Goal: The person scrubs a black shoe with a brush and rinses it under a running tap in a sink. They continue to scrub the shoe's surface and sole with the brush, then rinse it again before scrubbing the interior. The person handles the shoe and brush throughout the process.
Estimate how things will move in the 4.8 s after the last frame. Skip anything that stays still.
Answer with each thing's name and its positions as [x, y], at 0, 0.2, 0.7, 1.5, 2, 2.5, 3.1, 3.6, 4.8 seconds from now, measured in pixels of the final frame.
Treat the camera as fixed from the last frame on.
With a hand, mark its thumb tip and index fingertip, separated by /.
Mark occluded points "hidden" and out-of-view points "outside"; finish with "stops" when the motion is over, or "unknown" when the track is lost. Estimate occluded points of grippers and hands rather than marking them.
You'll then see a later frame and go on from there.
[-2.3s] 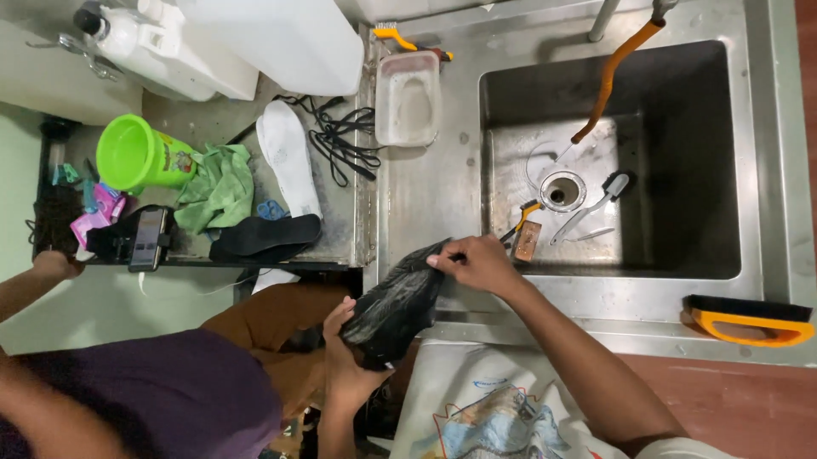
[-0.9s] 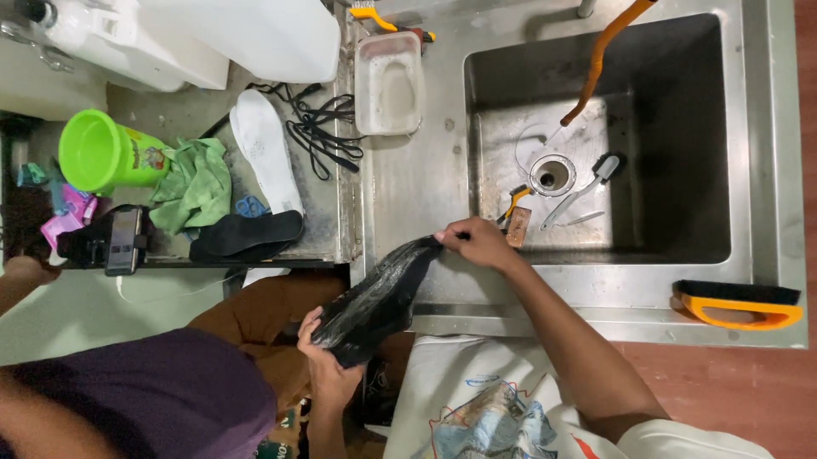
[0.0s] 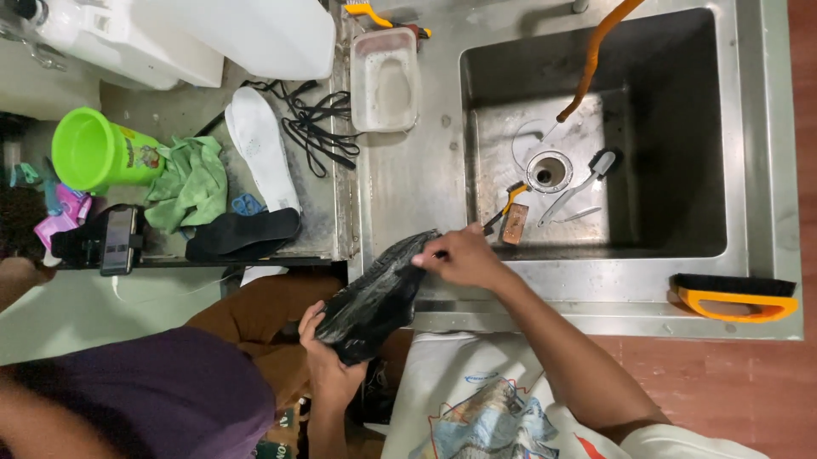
black shoe: [375, 300] [377, 299] [382, 295] [385, 294] [389, 288] [389, 282] [391, 276] [400, 277] [400, 270]
thin black brush: [440, 256] [448, 240] [431, 264] [424, 280] [441, 260] [448, 250] [448, 252] [440, 255] [457, 247]
left hand: [365, 342]/[322, 315] [365, 345]/[325, 312] [383, 344]/[332, 308] [396, 342]/[334, 304] [393, 336]/[341, 292] [376, 333]/[344, 284] [391, 323]/[351, 273] [407, 323]/[367, 268] [406, 323]/[361, 267]
right hand: [413, 261]/[428, 271] [423, 243]/[441, 258] [406, 272]/[418, 280] [399, 294]/[414, 302] [415, 268]/[424, 277] [422, 259]/[438, 271] [421, 253]/[431, 270] [414, 264]/[418, 264] [430, 246]/[440, 265]

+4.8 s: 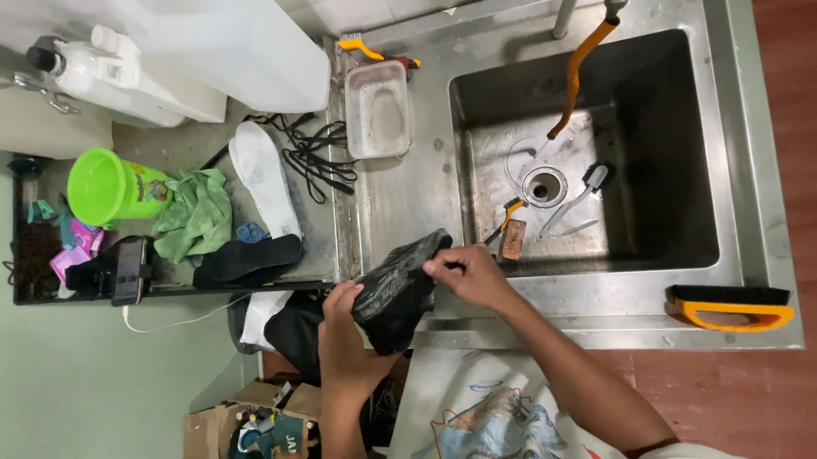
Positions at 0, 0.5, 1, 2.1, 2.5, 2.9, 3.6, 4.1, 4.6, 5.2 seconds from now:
black shoe: [397, 291] [393, 298] [377, 308] [376, 305] [379, 304] [375, 306] [377, 306] [384, 304] [387, 302] [382, 297]
thin black brush: [452, 265] [456, 264] [471, 244] [465, 244] [465, 241] [449, 246] [453, 240] [432, 277] [440, 271] [520, 260]
left hand: [405, 342]/[360, 289] [392, 345]/[352, 302] [368, 358]/[317, 321] [366, 354]/[314, 327] [370, 351]/[318, 326] [367, 350]/[319, 329] [366, 350]/[321, 327] [374, 350]/[335, 329] [381, 348]/[339, 323] [384, 347]/[330, 307]
right hand: [426, 266]/[436, 283] [433, 262]/[442, 274] [453, 237]/[456, 256] [447, 238]/[452, 254] [445, 236]/[448, 253] [425, 244]/[432, 259] [430, 237]/[440, 253] [407, 283]/[417, 290] [416, 276]/[429, 289] [497, 254]/[510, 271]

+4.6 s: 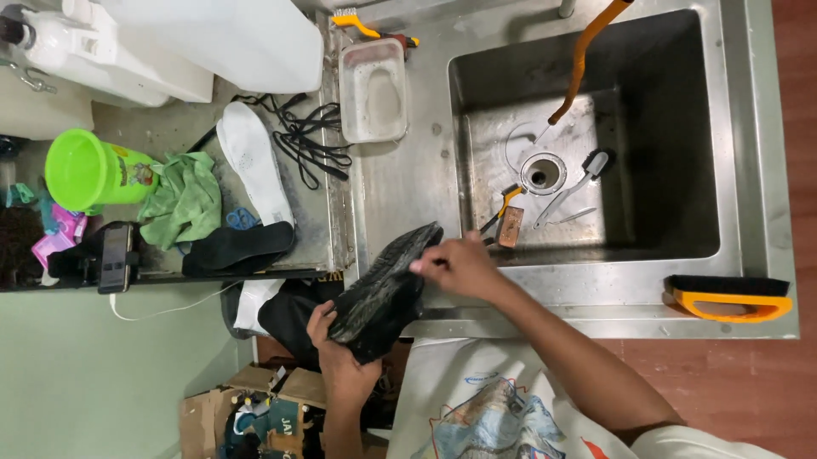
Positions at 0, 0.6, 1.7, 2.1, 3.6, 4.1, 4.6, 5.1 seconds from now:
black shoe: [382, 293] [376, 288] [511, 166] [507, 168] [507, 168] [504, 167] [504, 157] [523, 187]
thin black brush: [437, 263] [517, 252] [576, 293] stops
orange tap hose: [580, 55] [580, 55] [566, 93] [593, 101] [625, 90] [620, 93] [555, 110] [589, 58]
left hand: [375, 339]/[332, 314] [378, 339]/[323, 297] [509, 192]/[491, 149] [511, 194]/[488, 150] [505, 195]/[492, 147] [506, 192]/[488, 146] [518, 179]/[481, 148] [452, 211]/[468, 221]
right hand: [411, 267]/[424, 280] [494, 245]/[506, 263] [559, 125]/[558, 115] [569, 132]/[568, 129] [556, 129]/[557, 131] [558, 130]/[560, 131] [564, 130]/[569, 119] [640, 127]/[573, 121]

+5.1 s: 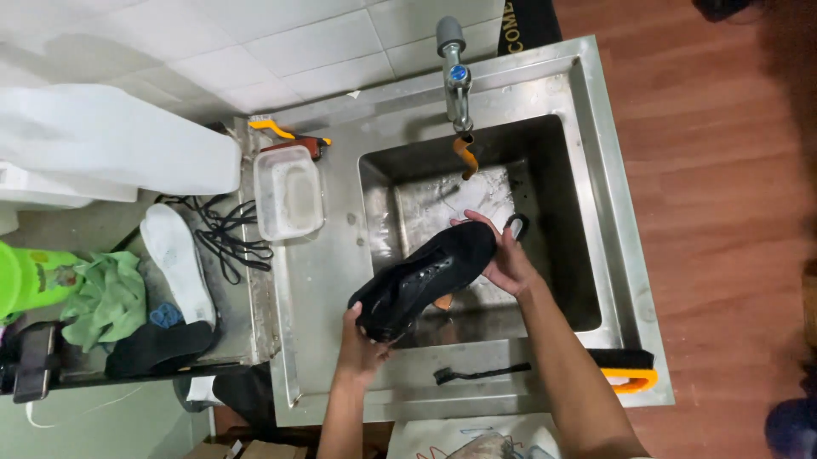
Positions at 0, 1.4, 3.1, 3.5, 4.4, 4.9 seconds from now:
black shoe: [423, 279] [287, 351] hidden [314, 347] [297, 314] [294, 326]
thin black brush: [483, 374] [481, 346] [478, 224] [438, 216] [376, 224] [380, 313]
left hand: [358, 307]/[382, 308] [284, 364]/[257, 362] unknown
right hand: [510, 229]/[464, 215] [500, 361]/[499, 350] [481, 238]/[478, 228] [450, 232]/[441, 218] [393, 238]/[392, 230] [379, 311]/[394, 316]

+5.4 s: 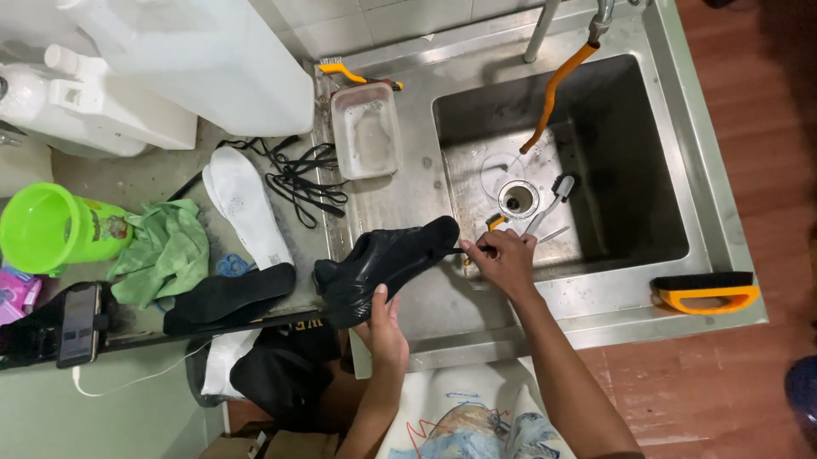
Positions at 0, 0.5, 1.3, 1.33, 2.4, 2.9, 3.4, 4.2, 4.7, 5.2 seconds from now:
thin black brush: [468, 250] [465, 247] [477, 232] [477, 233] [447, 266] [449, 277] [460, 269] [483, 239] [483, 231] [481, 229]
left hand: [380, 280]/[354, 287] [372, 279]/[353, 293] [362, 284]/[339, 289] [362, 285]/[339, 290] [373, 294]/[369, 295] [378, 299]/[380, 285] [392, 296]/[381, 288] [387, 284]/[364, 304] [382, 282]/[361, 293] [380, 284]/[362, 286]
right hand: [459, 247]/[475, 255] [462, 244]/[476, 254] [478, 224]/[494, 246] [478, 225]/[496, 247] [445, 269]/[452, 280] [453, 272]/[459, 285] [470, 266]/[475, 272] [475, 242]/[490, 253] [475, 234]/[490, 240] [473, 234]/[487, 239]

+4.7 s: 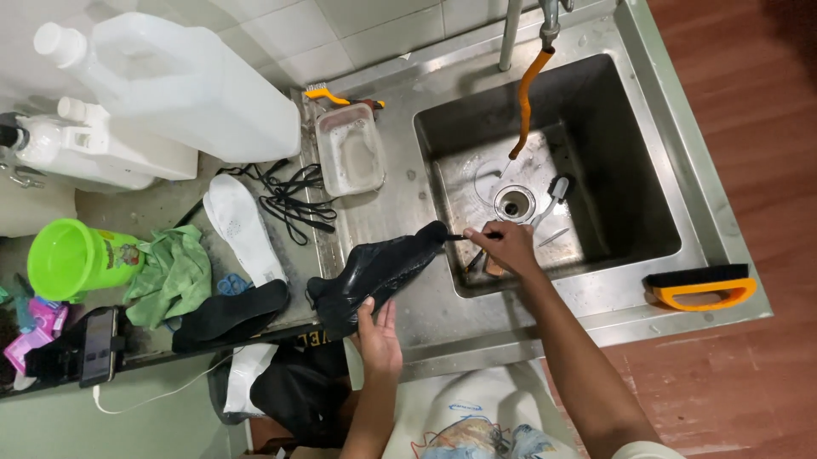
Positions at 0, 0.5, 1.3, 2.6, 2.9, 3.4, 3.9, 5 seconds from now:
thin black brush: [470, 236] [468, 234] [451, 265] [440, 271] [436, 273] [434, 274] [453, 258] [473, 242]
left hand: [367, 291]/[352, 303] [366, 293]/[352, 296] [376, 296]/[362, 305] [369, 302]/[373, 294] [368, 306]/[377, 293] [373, 305]/[383, 296] [371, 297]/[371, 306] [374, 295]/[358, 313]
right hand: [462, 239]/[478, 244] [460, 240]/[476, 244] [436, 269]/[457, 273] [423, 278]/[439, 287] [424, 280]/[436, 284] [425, 283]/[439, 291] [447, 261]/[463, 270] [460, 246]/[475, 262]

